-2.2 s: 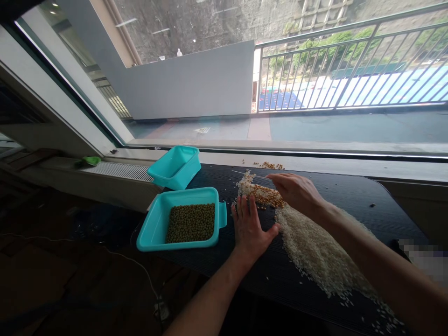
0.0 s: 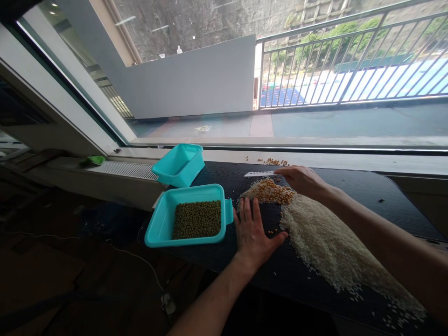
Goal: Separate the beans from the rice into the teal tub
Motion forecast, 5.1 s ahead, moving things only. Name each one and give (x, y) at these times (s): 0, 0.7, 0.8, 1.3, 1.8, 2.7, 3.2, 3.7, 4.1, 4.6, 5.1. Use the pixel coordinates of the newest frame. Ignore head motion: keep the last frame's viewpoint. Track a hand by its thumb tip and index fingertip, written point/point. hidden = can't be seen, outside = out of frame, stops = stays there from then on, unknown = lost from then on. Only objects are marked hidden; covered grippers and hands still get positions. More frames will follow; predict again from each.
teal tub with beans: (189, 216) (189, 216) (189, 216) (189, 216) (189, 216) (189, 216) (189, 216) (189, 216) (189, 216) (190, 216) (179, 234)
white slotted plastic scraper: (260, 174) (253, 194) (266, 177) (270, 181) (251, 189) (271, 177) (261, 184) (281, 176) (282, 176) (288, 182) (287, 195)
left hand: (283, 232)/(256, 198) (278, 227)/(253, 199) (279, 227)/(252, 198) (280, 227)/(251, 198) (278, 226)/(251, 198) (278, 226)/(253, 198) (278, 225)/(256, 198) (276, 222)/(258, 197) (240, 221)/(237, 202) (175, 228)/(187, 239) (163, 258)/(162, 253)
right hand: (275, 179)/(273, 171) (273, 201)/(270, 190) (282, 189)/(280, 179) (286, 191)/(285, 182) (271, 202)/(270, 192) (273, 186)/(274, 177) (265, 199)/(267, 189) (287, 192)/(289, 182) (293, 191)/(295, 181) (301, 197)/(302, 188) (305, 210)/(301, 202)

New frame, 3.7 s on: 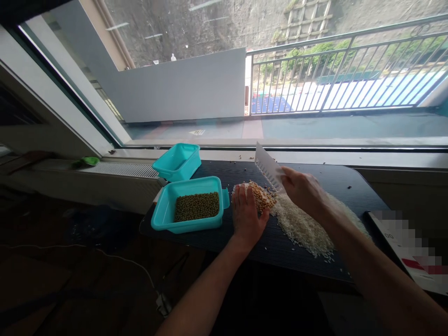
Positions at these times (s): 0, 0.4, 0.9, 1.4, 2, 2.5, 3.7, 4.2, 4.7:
teal tub with beans: (190, 204) (190, 204) (191, 204) (183, 218) (214, 298) (235, 291) (228, 290) (228, 290) (223, 291)
white slotted plastic scraper: (269, 168) (270, 168) (274, 172) (274, 182) (259, 208) (247, 217) (251, 205) (241, 236) (251, 217)
left hand: (266, 207)/(250, 187) (236, 200)/(233, 188) (178, 215)/(188, 226) (169, 239)/(168, 234) (196, 307)/(197, 310) (217, 297)/(219, 298) (214, 297)/(215, 300) (213, 295)/(216, 299) (210, 298)/(210, 302)
right hand: (274, 180)/(276, 172) (279, 180)/(281, 172) (285, 184)/(286, 177) (287, 192)/(285, 188) (271, 208)/(272, 203) (262, 213)/(254, 209) (272, 212)/(265, 204) (264, 243)/(251, 231) (277, 234)/(264, 220)

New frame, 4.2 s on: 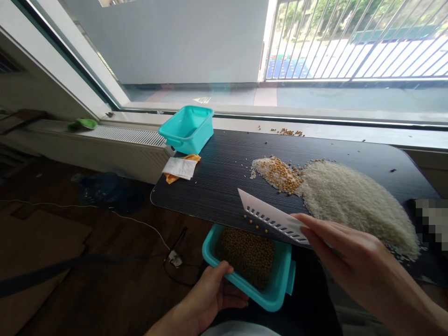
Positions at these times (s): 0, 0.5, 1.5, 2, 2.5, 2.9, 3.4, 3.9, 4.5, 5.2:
teal tub with beans: (247, 264) (242, 263) (255, 268) (256, 269) (260, 270) (238, 260) (243, 264) (247, 264) (244, 262) (227, 252)
white slotted plastic scraper: (273, 217) (286, 198) (330, 199) (329, 222) (328, 248) (272, 193) (316, 181) (310, 176) (305, 180) (250, 169)
left hand: (229, 265)/(234, 269) (226, 267)/(227, 271) (237, 268)/(239, 271) (240, 269)/(242, 272) (243, 272)/(245, 275) (225, 265)/(228, 269) (228, 267)/(230, 272) (232, 263)/(234, 270) (230, 263)/(233, 268) (216, 257)/(217, 259)
right hand: (306, 229)/(287, 214) (325, 220)/(306, 203) (362, 217)/(348, 199) unknown

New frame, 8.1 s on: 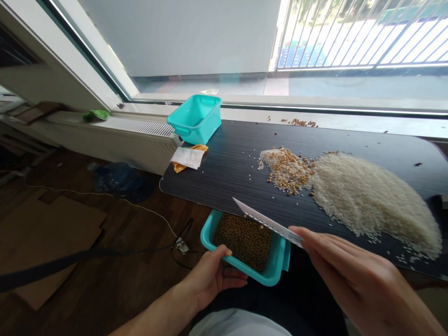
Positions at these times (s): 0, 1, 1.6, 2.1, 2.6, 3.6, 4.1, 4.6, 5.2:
teal tub with beans: (244, 245) (280, 268) (273, 264) (275, 264) (248, 248) (230, 243) (262, 264) (264, 264) (262, 259)
white slotted plastic scraper: (270, 223) (314, 178) (297, 173) (301, 193) (306, 221) (253, 190) (313, 192) (310, 198) (304, 192)
left hand: (230, 249)/(234, 252) (260, 265)/(265, 270) (254, 264)/(259, 268) (257, 266)/(263, 268) (236, 255)/(240, 256) (219, 252)/(221, 252) (243, 267)/(248, 272) (247, 265)/(253, 270) (246, 262)/(252, 267)
right hand: (313, 247)/(288, 227) (353, 196)/(333, 184) (331, 182)/(315, 173) unknown

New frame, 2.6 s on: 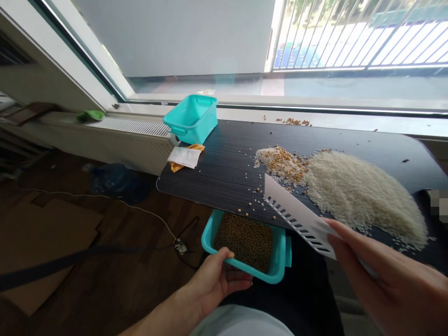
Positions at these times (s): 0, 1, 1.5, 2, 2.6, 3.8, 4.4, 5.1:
teal tub with beans: (245, 245) (227, 240) (258, 261) (261, 260) (259, 256) (256, 252) stops
white slotted plastic scraper: (298, 216) (247, 187) (306, 188) (302, 194) (297, 189) hidden (284, 204) (280, 208)
left hand: (233, 252)/(237, 253) (216, 250)/(218, 250) (240, 264)/(245, 268) (244, 262)/(249, 266) (243, 259)/(249, 263) (240, 255)/(246, 259) stops
right hand: (328, 245)/(310, 220) (274, 196)/(262, 184) (338, 198)/(326, 187) (336, 204)/(320, 192) (328, 195)/(313, 186) unknown

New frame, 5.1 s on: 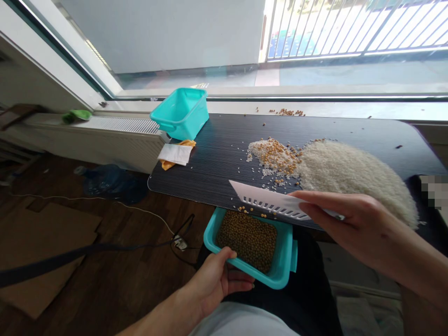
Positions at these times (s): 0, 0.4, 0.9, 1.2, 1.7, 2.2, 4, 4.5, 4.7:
white slotted plastic scraper: (271, 201) (289, 206) (261, 210) (254, 202) (346, 183) (333, 174) hidden (299, 195) (305, 189)
right hand: (303, 208)/(286, 199) (324, 215)/(306, 204) (299, 218)/(279, 210) (282, 206)/(267, 198) (390, 191)/(374, 184) (360, 180)/(349, 170) unknown

